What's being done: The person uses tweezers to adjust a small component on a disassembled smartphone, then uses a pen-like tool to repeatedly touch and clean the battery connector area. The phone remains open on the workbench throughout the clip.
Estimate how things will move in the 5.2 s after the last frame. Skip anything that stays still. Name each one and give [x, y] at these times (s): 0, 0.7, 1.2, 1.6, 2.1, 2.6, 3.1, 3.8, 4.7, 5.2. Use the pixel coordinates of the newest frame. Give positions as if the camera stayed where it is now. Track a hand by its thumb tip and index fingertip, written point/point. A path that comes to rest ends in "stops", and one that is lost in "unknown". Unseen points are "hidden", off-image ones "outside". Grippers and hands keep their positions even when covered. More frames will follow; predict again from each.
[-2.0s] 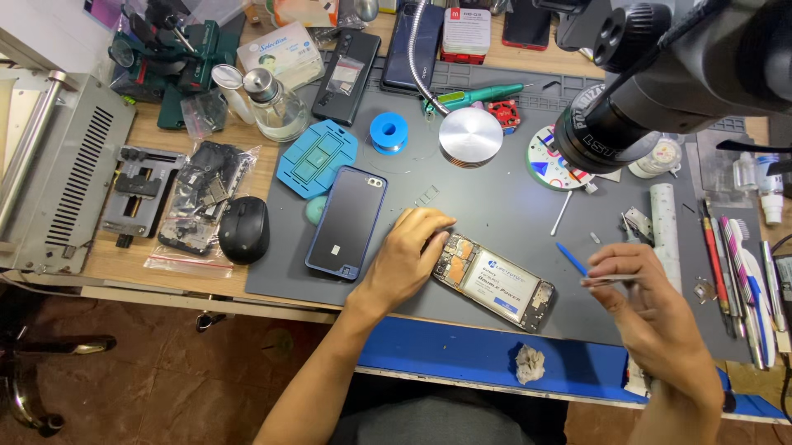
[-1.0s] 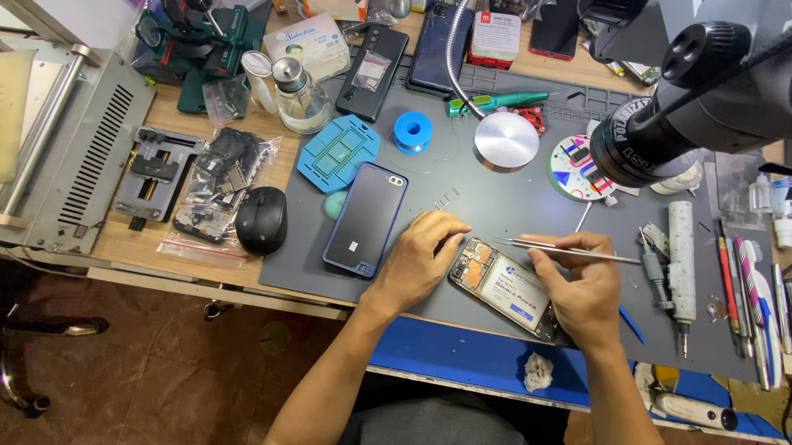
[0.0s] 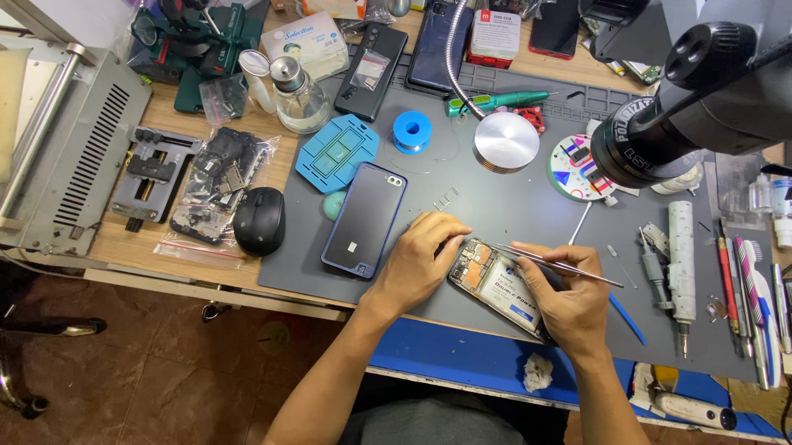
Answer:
opened smartphone with exposed battery: [506, 289] [506, 289] [506, 289] [508, 290] [507, 292] [506, 291] [506, 292] [510, 288] [492, 262] [493, 266]
metal tweezers: [557, 263] [550, 263] [551, 262] [550, 262] [550, 264] [550, 263] [549, 261] [592, 254] [572, 219] [569, 217]
left hand: [461, 235]/[469, 233] [461, 235]/[469, 233] [465, 240]/[471, 238] [471, 248]/[476, 245] [470, 250]/[477, 246] [463, 242]/[472, 238] [471, 250]/[477, 246] [488, 268]/[465, 252] [487, 213]/[491, 204] [488, 219]/[494, 206]
right hand: [516, 261]/[544, 256] [515, 259]/[539, 256] [516, 258]/[538, 255] [515, 257]/[536, 256] [515, 260]/[539, 255] [514, 257]/[535, 256] [516, 258]/[537, 255] [561, 252]/[579, 243] [551, 219]/[561, 210] [546, 218]/[556, 208]

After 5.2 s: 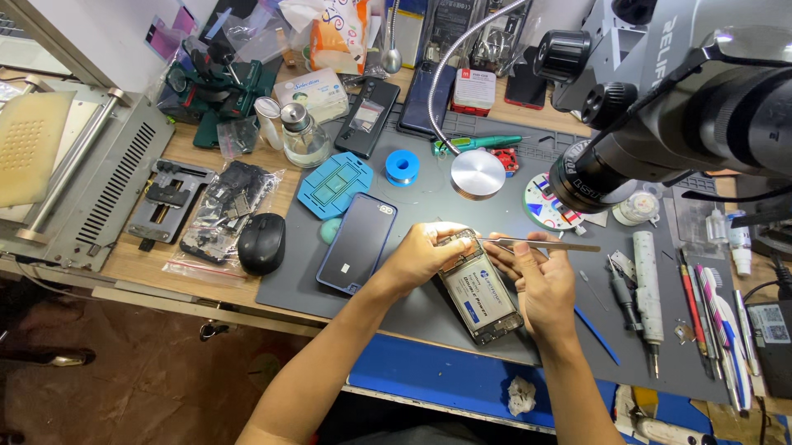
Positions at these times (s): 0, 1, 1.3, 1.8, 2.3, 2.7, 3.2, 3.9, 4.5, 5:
metal tweezers: [541, 244] [541, 245] [542, 245] [541, 246] [540, 249] [538, 245] [537, 246] [518, 283] stops
left hand: [470, 246]/[475, 234] [465, 246]/[473, 242] [464, 247]/[469, 246] [464, 246]/[466, 247] [460, 244]/[461, 246] [460, 243]/[463, 247] [462, 247]/[463, 247] [459, 243]/[463, 248] [457, 244]/[455, 251] [461, 241]/[454, 254]
right hand: [521, 244]/[530, 236] [518, 243]/[527, 239] [512, 245]/[521, 239] [511, 246]/[520, 241] [503, 250]/[514, 245] [504, 246]/[514, 241] [504, 247]/[514, 241] [485, 272]/[492, 257] stops

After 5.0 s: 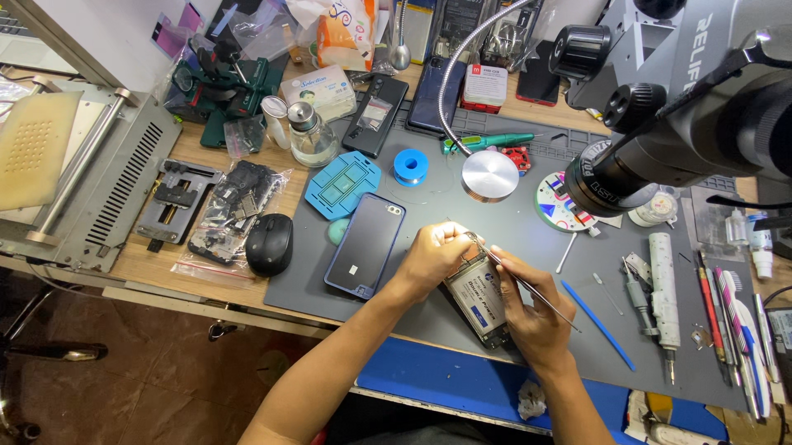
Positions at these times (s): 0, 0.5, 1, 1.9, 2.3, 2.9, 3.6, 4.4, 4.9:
metal tweezers: [528, 287] [527, 290] [521, 300] [533, 285] [531, 286] [530, 287] [533, 284] [559, 276] [579, 274]
left hand: [472, 242]/[464, 255] [467, 244]/[462, 255] [467, 243]/[470, 256] [473, 241]/[470, 253] [468, 245]/[464, 258] [470, 246]/[469, 253] [469, 245]/[472, 250] [476, 243]/[474, 251] [474, 246]/[483, 245]
right hand: [499, 272]/[504, 263] [499, 275]/[501, 266] [496, 281]/[495, 270] [499, 273]/[506, 260] [500, 271]/[506, 262] [499, 273]/[504, 263] [498, 272]/[506, 260] [526, 264]/[535, 259] [549, 262]/[555, 255]

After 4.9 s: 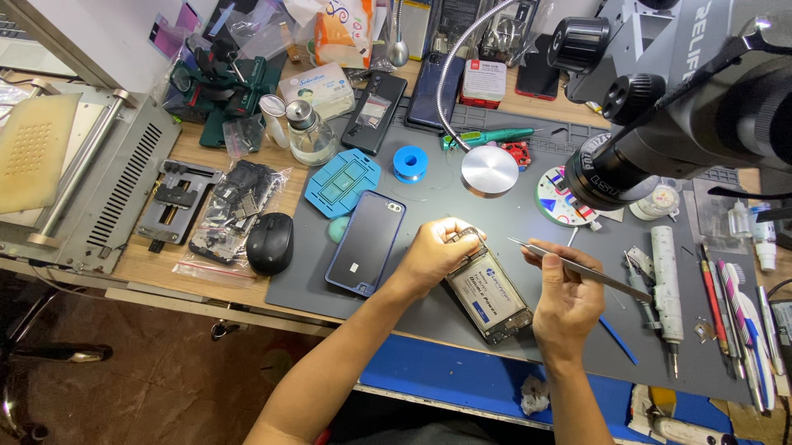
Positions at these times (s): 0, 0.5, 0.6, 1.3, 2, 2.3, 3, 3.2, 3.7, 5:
metal tweezers: [580, 268] [553, 270] [553, 271] [554, 275] [555, 277] [542, 286] [515, 288] [524, 286] [541, 280] [536, 282]
left hand: [475, 242]/[484, 241] [476, 238]/[483, 234] [477, 239]/[484, 233] [474, 240]/[482, 233] [475, 237]/[483, 230] [472, 233]/[481, 226] [471, 234]/[479, 227] [470, 234]/[479, 225] [469, 236]/[482, 227] [472, 238]/[473, 229]
right hand: [550, 256]/[556, 250] [519, 261]/[526, 256] [520, 261]/[525, 257] [522, 262]/[526, 258] [519, 264]/[525, 253] [520, 265]/[521, 257] [503, 275]/[498, 257] [505, 274]/[505, 254] [517, 268]/[516, 252] [507, 264]/[506, 253]

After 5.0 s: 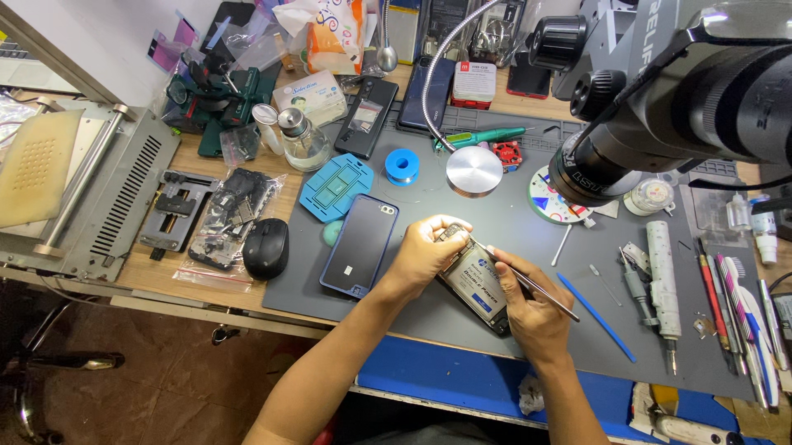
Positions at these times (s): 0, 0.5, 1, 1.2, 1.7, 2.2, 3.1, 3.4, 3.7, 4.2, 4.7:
opened smartphone with exposed battery: [478, 281] [474, 280] [473, 281] [472, 281] [481, 283] [483, 280] [490, 296] [481, 299] [480, 298] [487, 303] [487, 303]
metal tweezers: [526, 281] [523, 287] [522, 286] [521, 286] [563, 293] [628, 283] [612, 307] stops
metal motherboard cover plate: [636, 257] [636, 257] [636, 257] [636, 257] [636, 257] [636, 257] [636, 257] [636, 257] [636, 257] [640, 261] [655, 258]
left hand: [466, 239]/[467, 230] [463, 240]/[477, 239] [463, 243]/[475, 239] [464, 242]/[475, 239] [466, 240]/[475, 240] [463, 240]/[473, 226] [420, 264]/[424, 244] [389, 253]/[398, 242] [415, 269]/[427, 262] [431, 281]/[437, 268] [428, 284]/[435, 274]
right hand: [497, 263]/[496, 252] [496, 271]/[495, 257] [497, 273]/[495, 257] [496, 273]/[494, 257] [543, 278]/[529, 262] [626, 288]/[639, 274] [490, 322]/[506, 277] [484, 329]/[493, 284] [483, 325]/[491, 288] [652, 275]/[671, 257] [666, 268]/[667, 263]

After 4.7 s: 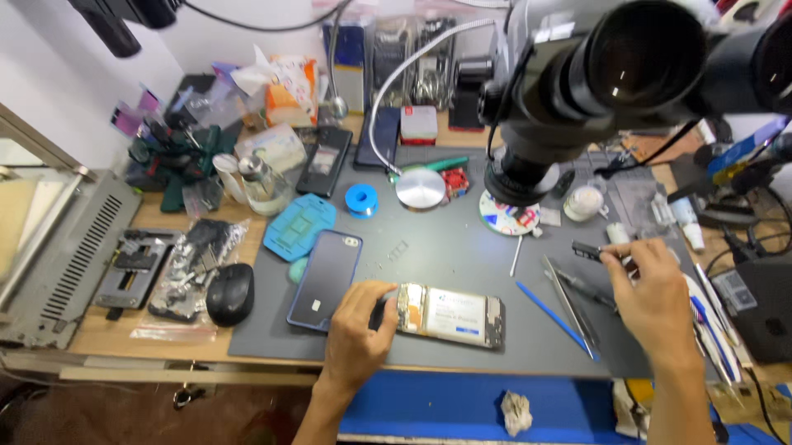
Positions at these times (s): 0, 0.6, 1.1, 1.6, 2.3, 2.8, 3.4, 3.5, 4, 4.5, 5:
opened smartphone with exposed battery: [449, 315] [451, 314] [433, 320] [446, 313] stops
metal motherboard cover plate: [596, 255] [484, 288] [421, 307] [420, 302] [406, 308] [406, 306] [407, 309] [409, 308] [412, 306] [438, 289] [485, 285]
left hand: [390, 300]/[395, 289] [410, 309]/[405, 290] [412, 325]/[416, 298] [411, 321]/[414, 294] [369, 302]/[381, 263] [372, 302]/[392, 274] [364, 301]/[386, 293] [363, 301]/[384, 292] [372, 305]/[391, 292] [369, 308]/[389, 305] [377, 321]/[393, 317]
right hand: [607, 261]/[607, 257] [507, 303]/[504, 297] [436, 311]/[429, 299] [426, 328]/[422, 291] [414, 330]/[410, 298] [415, 332]/[410, 298] [409, 331]/[405, 292] [410, 331]/[409, 283] [405, 334]/[404, 282] [423, 313]/[436, 260] [469, 303]/[493, 260]

